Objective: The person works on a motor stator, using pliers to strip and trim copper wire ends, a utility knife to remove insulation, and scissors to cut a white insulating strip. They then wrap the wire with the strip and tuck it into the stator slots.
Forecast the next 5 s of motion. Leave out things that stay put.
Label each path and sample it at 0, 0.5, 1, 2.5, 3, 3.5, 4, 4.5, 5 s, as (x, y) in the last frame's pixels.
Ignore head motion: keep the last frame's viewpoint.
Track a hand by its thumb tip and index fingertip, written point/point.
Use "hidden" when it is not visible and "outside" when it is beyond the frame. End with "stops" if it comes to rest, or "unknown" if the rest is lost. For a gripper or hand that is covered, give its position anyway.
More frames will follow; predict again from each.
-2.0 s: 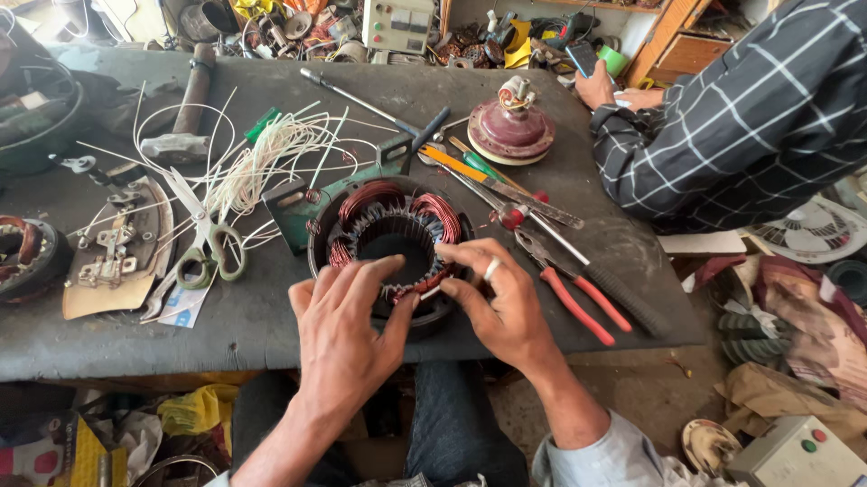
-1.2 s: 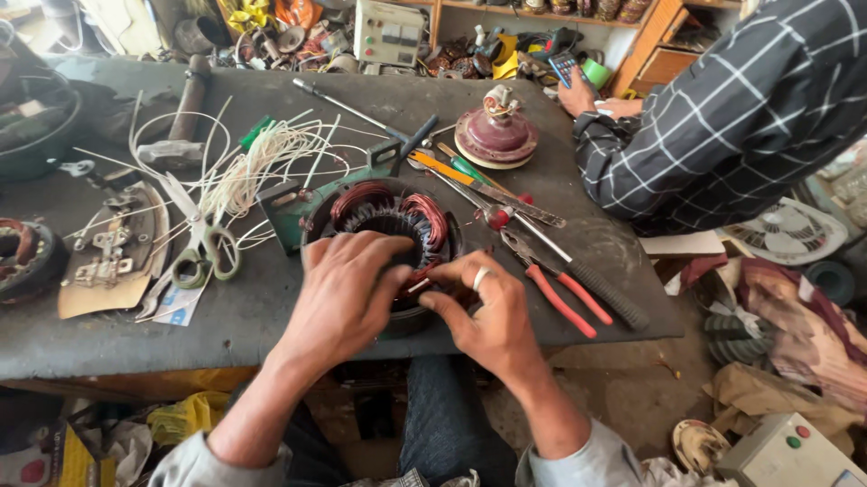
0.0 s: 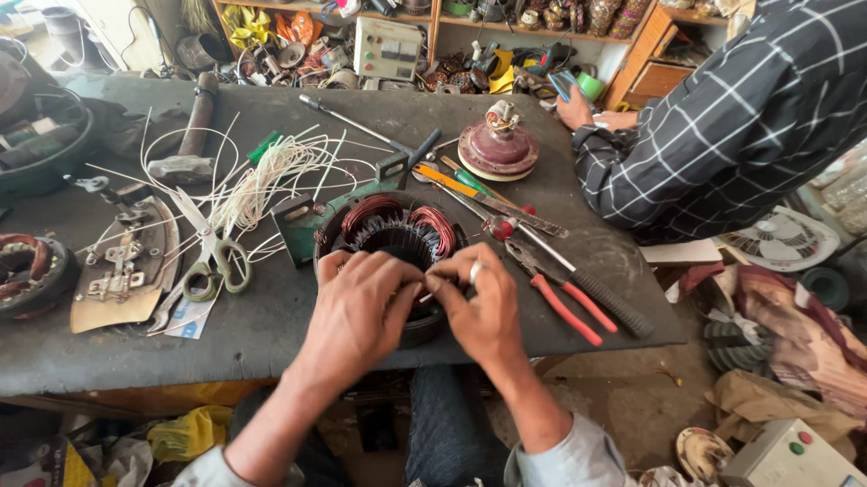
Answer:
red-handled pliers: (547, 281) (547, 281) (547, 281) (547, 281) (547, 281) (548, 280) (553, 338) (571, 329) (573, 339)
left hand: (414, 289)/(413, 282) (405, 282)/(419, 253) (425, 307)/(442, 286) (370, 311)/(349, 284) (427, 346)/(436, 316) (462, 303)/(480, 288) (450, 299)/(471, 285) (448, 295)/(464, 282) (449, 295)/(462, 283)
right hand: (430, 277)/(437, 271) (423, 307)/(431, 282) (426, 272)/(421, 260) (438, 315)/(451, 289) (482, 304)/(481, 298) (536, 304)/(550, 274) (570, 371)/(571, 339) (587, 337)/(586, 327) (591, 345)/(592, 339)

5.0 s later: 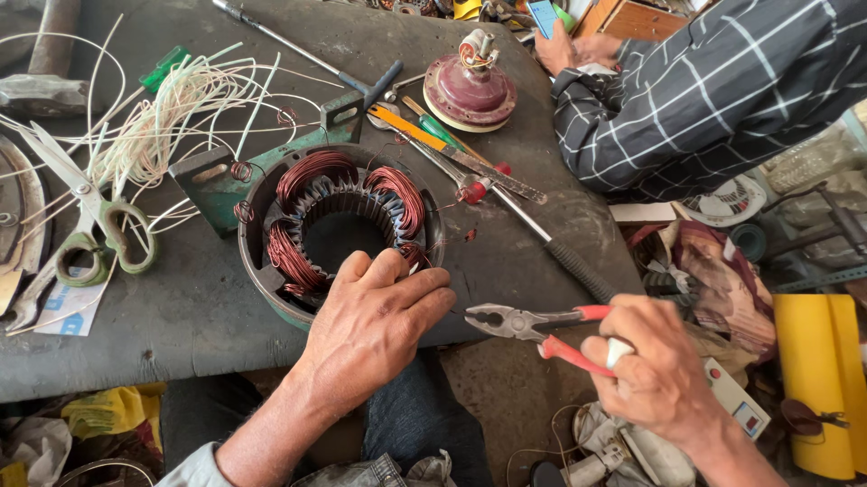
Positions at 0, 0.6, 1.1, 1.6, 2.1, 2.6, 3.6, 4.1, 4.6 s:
red-handled pliers: (555, 331) (557, 340) (563, 331) (560, 349) (579, 340) (564, 330) (525, 359) (531, 362) (544, 387)
left hand: (426, 314)/(444, 296) (430, 320)/(445, 301) (442, 298)/(456, 288) (463, 303)/(466, 296) (460, 309)/(475, 297) (453, 312)/(464, 302) (439, 308)/(459, 294) (438, 304)/(454, 291) (426, 309)/(416, 266)
right hand: (590, 358)/(595, 356) (601, 363)/(591, 363) (574, 363)/(620, 364) (564, 367)/(604, 351) (582, 367)/(608, 357) (586, 344)/(590, 349) (549, 416)/(543, 401) (564, 416)/(552, 407) (554, 441)/(551, 423)

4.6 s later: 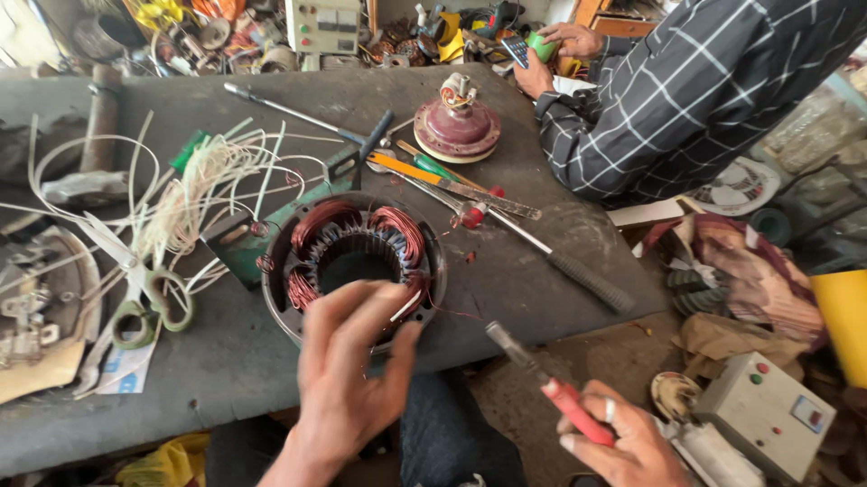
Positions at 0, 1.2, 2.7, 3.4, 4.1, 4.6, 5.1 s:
red-handled pliers: (555, 390) (502, 358) (519, 351) (511, 368) (588, 328) (494, 290) (490, 290)
left hand: (416, 320)/(398, 284) (378, 353)/(375, 344) (372, 365)/(370, 358) (359, 368)/(362, 357) (364, 369)/(361, 360) (362, 381)/(360, 370) (363, 373)/(360, 365)
right hand: (569, 440)/(564, 423) (528, 422)/(518, 401) (548, 380)/(545, 377) (538, 417)/(516, 397) (590, 361)/(591, 348) (487, 283)/(489, 269) (428, 402)/(423, 375)

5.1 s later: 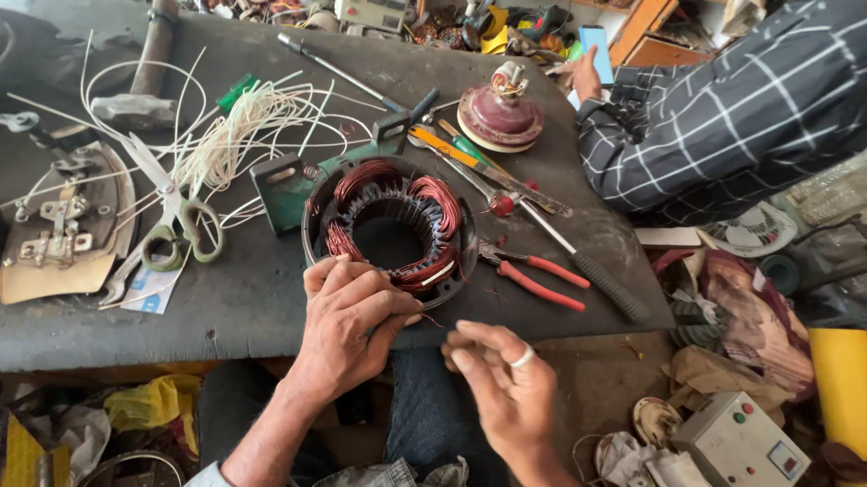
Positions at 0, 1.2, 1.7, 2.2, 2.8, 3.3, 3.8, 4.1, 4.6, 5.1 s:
blade knife with orange handle: (486, 169) (486, 169) (486, 169) (501, 166) (524, 342) (450, 322) (462, 326) (454, 356) stops
left hand: (415, 315)/(416, 306) (419, 319)/(418, 306) (421, 321)/(425, 306) (401, 334)/(409, 324) (408, 311)/(412, 299) (395, 316)/(404, 310) (384, 317)/(402, 309) (381, 319)/(402, 310) (398, 315)/(415, 307) (390, 321)/(407, 312)
right hand: (464, 357)/(463, 332) (449, 305)/(432, 297) (525, 177)/(532, 161) (467, 146)/(469, 141) (519, 357)/(520, 335) (427, 320)/(447, 300) (449, 320)/(459, 304) (422, 348)/(436, 328) (430, 345)/(445, 329) (426, 353)/(442, 334)

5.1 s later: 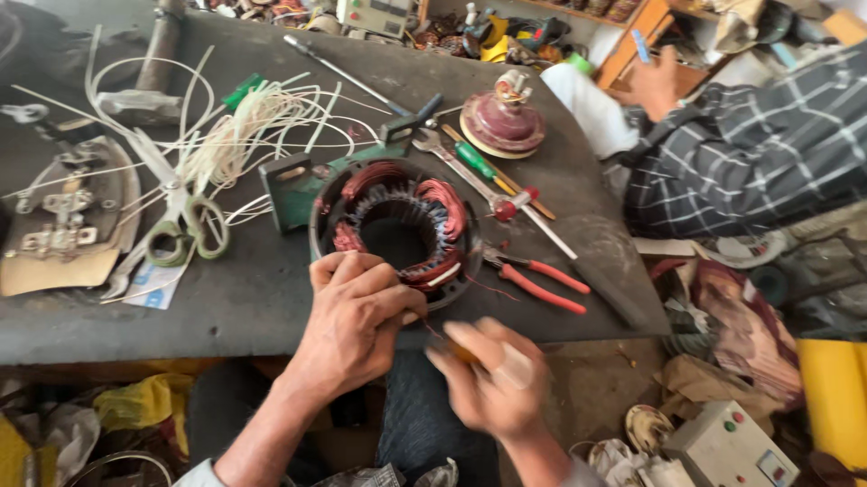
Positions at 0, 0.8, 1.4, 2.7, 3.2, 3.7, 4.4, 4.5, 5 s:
blade knife with orange handle: (467, 354) (435, 400) (446, 407) (469, 408) (482, 361) (486, 361) (523, 307) (523, 299) (551, 289)
left hand: (403, 318)/(421, 309) (432, 313)/(430, 303) (440, 315)/(437, 304) (455, 314)/(454, 312) (454, 314)/(454, 306) (440, 307)/(440, 300) (421, 310)/(424, 301) stops
right hand: (438, 351)/(455, 332) (449, 340)/(440, 315) (453, 339)/(444, 316) (473, 339)/(461, 322) (475, 365)/(483, 323) (464, 374)/(473, 333) (448, 334)/(445, 314) (440, 335)/(433, 320) (465, 335)/(435, 324)

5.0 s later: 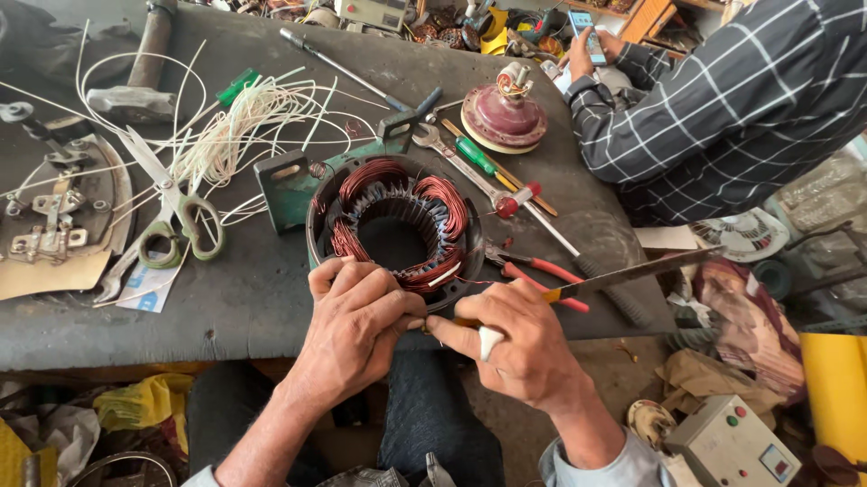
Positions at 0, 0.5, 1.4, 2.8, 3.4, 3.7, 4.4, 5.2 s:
blade knife with orange handle: (558, 294) (469, 338) (463, 367) (430, 329) (450, 437) (424, 425) (428, 423) (421, 425)
left hand: (421, 319)/(422, 307) (422, 318)/(428, 306) (392, 317)/(408, 313) (394, 322)/(408, 318) (421, 324)/(417, 319) (423, 327)/(421, 327) (438, 332)/(432, 329) (431, 330)/(427, 330)
right hand: (467, 341)/(436, 329) (449, 327)/(463, 308) (434, 343)/(449, 328) (414, 331)/(426, 315) (467, 382)/(442, 345) (452, 350)/(438, 326) stops

